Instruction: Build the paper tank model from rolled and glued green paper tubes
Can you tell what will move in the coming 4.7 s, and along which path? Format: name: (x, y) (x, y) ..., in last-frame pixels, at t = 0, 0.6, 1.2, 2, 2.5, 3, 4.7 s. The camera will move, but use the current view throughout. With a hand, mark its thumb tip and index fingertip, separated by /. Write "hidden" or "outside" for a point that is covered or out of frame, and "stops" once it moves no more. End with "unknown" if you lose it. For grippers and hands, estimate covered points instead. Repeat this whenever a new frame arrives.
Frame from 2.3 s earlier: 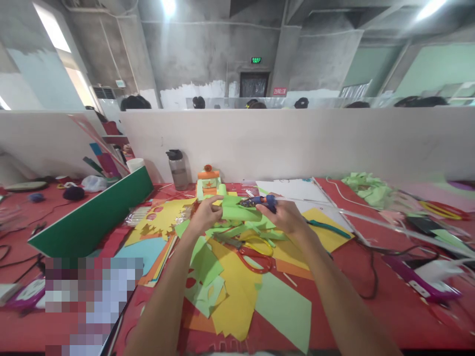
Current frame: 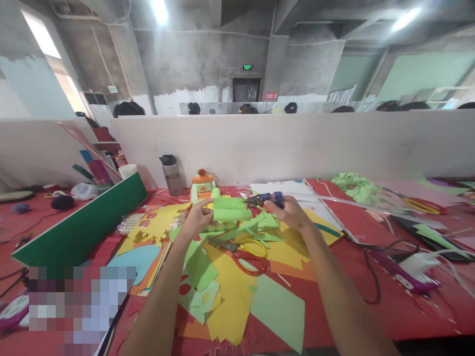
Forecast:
blue hot glue gun: (269, 199) (268, 199) (269, 197) (261, 199) (258, 201) (259, 200) (268, 200)
rolled green paper tube: (232, 211) (231, 210) (232, 211) (237, 217) (243, 221) (242, 219) hidden
left hand: (221, 215)/(220, 202) (220, 214)/(220, 201) (222, 216)/(220, 203) (225, 220)/(224, 204) (229, 224)/(231, 208) (227, 222)/(229, 207) unknown
right hand: (266, 202)/(273, 212) (267, 202)/(274, 213) (267, 199)/(274, 210) (260, 202)/(267, 213) (255, 204)/(262, 214) (256, 204)/(263, 215) (267, 204)/(274, 213)

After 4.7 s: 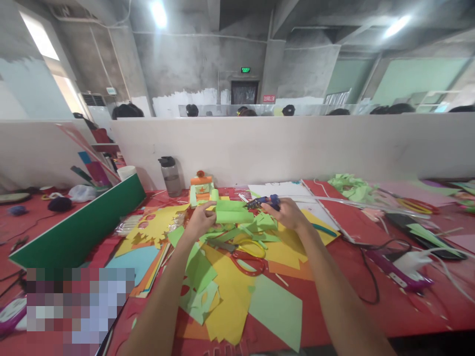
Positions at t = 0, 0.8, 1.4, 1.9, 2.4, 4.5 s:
blue hot glue gun: (266, 201) (263, 201) (259, 203) (259, 202) (257, 204) (254, 206)
right hand: (264, 204)/(271, 214) (261, 205)/(270, 216) (259, 206)/(266, 216) (256, 206)/(263, 217) (254, 207)/(258, 218) (250, 210)/(257, 218)

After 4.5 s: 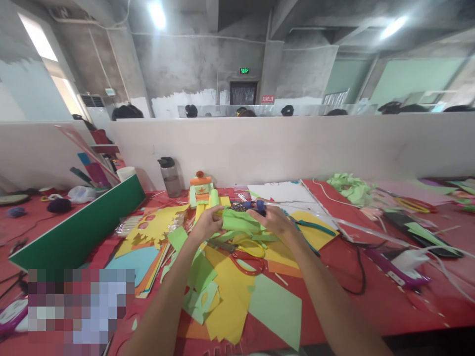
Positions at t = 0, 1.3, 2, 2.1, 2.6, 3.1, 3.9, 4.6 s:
blue hot glue gun: (253, 206) (270, 200) (273, 193) (269, 197) (266, 206) stops
rolled green paper tube: (240, 222) (233, 215) (234, 212) (233, 211) (231, 206) (234, 210) (241, 218) (238, 221)
left hand: (226, 224)/(227, 208) (222, 219)/(221, 205) (222, 217)/(225, 209) (222, 217)/(225, 208) (217, 213)/(221, 205) (222, 217)/(226, 211) (226, 222)/(231, 218) (231, 229)/(234, 224)
right hand: (249, 210)/(257, 218) (267, 202)/(275, 212) (273, 205)/(274, 207) (272, 208)/(275, 210) (271, 216)/(274, 211) (255, 209)/(248, 201) (246, 222)/(237, 220) (245, 226)/(236, 222)

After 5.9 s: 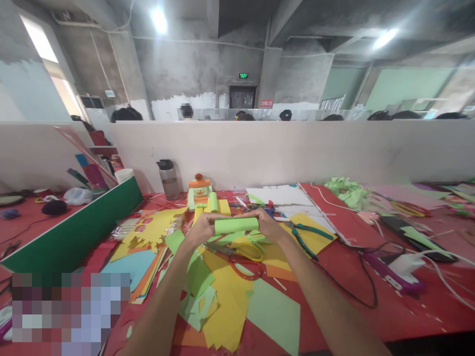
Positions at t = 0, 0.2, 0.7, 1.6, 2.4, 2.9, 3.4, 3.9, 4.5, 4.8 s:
rolled green paper tube: (237, 225) (237, 226) (243, 220) (237, 224) (238, 228) (237, 226) (236, 223) (244, 212) (234, 224) (232, 222)
left hand: (232, 231)/(235, 217) (225, 227)/(227, 210) (215, 211)/(217, 198) (220, 223)/(224, 202) (224, 227)/(227, 204) (215, 226)/(222, 204) (218, 221)/(219, 204) (214, 210)/(211, 199) (231, 233)/(234, 216) (219, 229)/(226, 211)
right hand: (242, 224)/(233, 219) (243, 225)/(233, 219) (249, 220)/(239, 213) (249, 221)/(251, 215) (246, 226)/(246, 221) (251, 220)/(255, 218) (252, 215)/(252, 211) (254, 211)/(254, 206) (245, 224)/(238, 218) (245, 218)/(241, 214)

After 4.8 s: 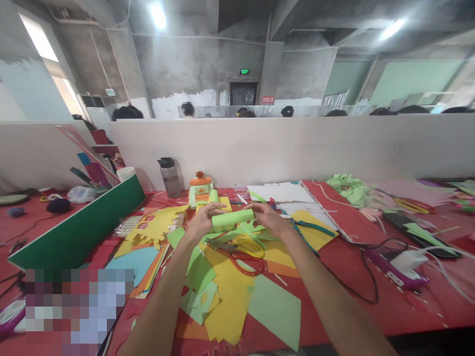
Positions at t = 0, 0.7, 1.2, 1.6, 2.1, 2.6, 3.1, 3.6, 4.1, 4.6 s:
rolled green paper tube: (233, 219) (230, 213) (234, 221) (243, 207) (234, 207) (232, 209) (232, 208) (217, 193) (213, 187) (216, 192)
left hand: (220, 225)/(227, 208) (221, 219)/(219, 204) (221, 225)/(223, 208) (212, 205)/(209, 201) (232, 211)/(230, 214) (234, 217)/(228, 221) (228, 210)/(226, 214) (221, 194)/(217, 187) (217, 191)/(214, 183) (211, 194)/(210, 189)
right hand: (246, 215)/(242, 211) (253, 199)/(249, 198) (241, 222)/(235, 214) (251, 204)/(247, 201) (239, 208)/(244, 209) (237, 210)/(243, 210) (237, 212)/(243, 205) (229, 202)/(228, 186) (222, 196)/(217, 189) (225, 199)/(219, 192)

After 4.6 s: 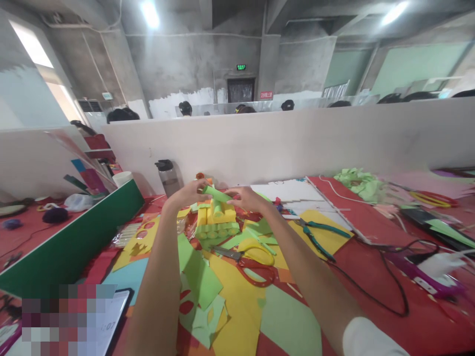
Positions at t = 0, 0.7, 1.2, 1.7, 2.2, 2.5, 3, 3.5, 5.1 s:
rolled green paper tube: (217, 195) (219, 196) (219, 198) (220, 196) (219, 196) (220, 194) (223, 188) (226, 190) (264, 207)
left hand: (213, 197)/(212, 192) (211, 196)/(215, 191) (210, 197)/(212, 193) (212, 196)/(217, 183) (212, 195)/(215, 192) (211, 196)/(212, 187) (222, 201)/(226, 192) (227, 203)/(230, 199) (221, 283)/(217, 265)
right hand: (228, 202)/(221, 195) (230, 203)/(224, 195) (231, 204)/(227, 197) (232, 205)/(226, 197) (232, 207)/(226, 196) (231, 200)/(226, 191) (228, 192)/(223, 179) (224, 201)/(216, 180) (263, 193)/(258, 191)

